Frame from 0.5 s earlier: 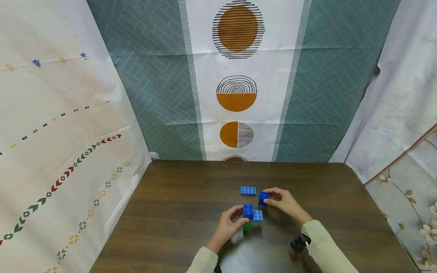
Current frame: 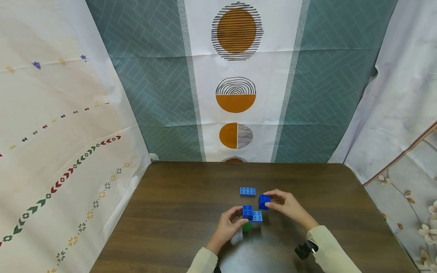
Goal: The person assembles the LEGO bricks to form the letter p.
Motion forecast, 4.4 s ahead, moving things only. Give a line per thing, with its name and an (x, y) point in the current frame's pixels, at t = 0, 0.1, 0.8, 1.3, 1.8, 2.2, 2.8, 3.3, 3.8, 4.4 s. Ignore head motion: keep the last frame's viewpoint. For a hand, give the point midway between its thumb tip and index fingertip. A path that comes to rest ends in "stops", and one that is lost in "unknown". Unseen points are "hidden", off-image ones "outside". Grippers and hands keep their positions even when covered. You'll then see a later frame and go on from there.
dark blue square LEGO brick: (264, 202) (264, 203) (264, 208) (263, 212) stops
right hand: (263, 200) (263, 201) (263, 206) (263, 210) (262, 211) (261, 212) (262, 205) (261, 191) (256, 185) (253, 187)

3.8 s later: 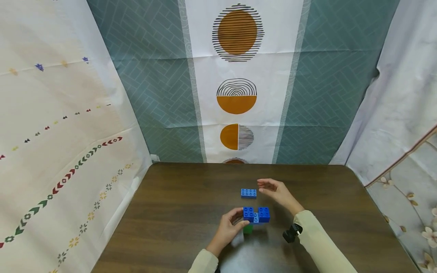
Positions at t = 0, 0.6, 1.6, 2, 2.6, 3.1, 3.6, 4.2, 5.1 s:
light blue long LEGO brick: (249, 193) (249, 193) (248, 193) (248, 193) (249, 192) (249, 191) (249, 193) (249, 195) (254, 207)
right hand: (257, 186) (254, 188) (252, 194) (252, 195) (252, 194) (253, 193) (253, 194) (255, 196) (259, 208)

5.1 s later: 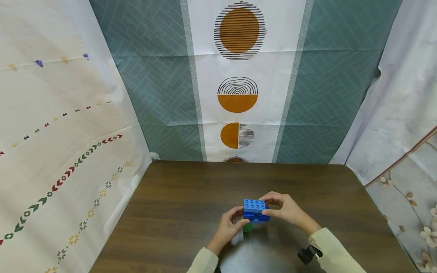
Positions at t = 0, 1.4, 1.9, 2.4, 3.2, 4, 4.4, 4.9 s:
right hand: (260, 207) (257, 208) (256, 209) (255, 209) (253, 210) (259, 208) (266, 212) (266, 214)

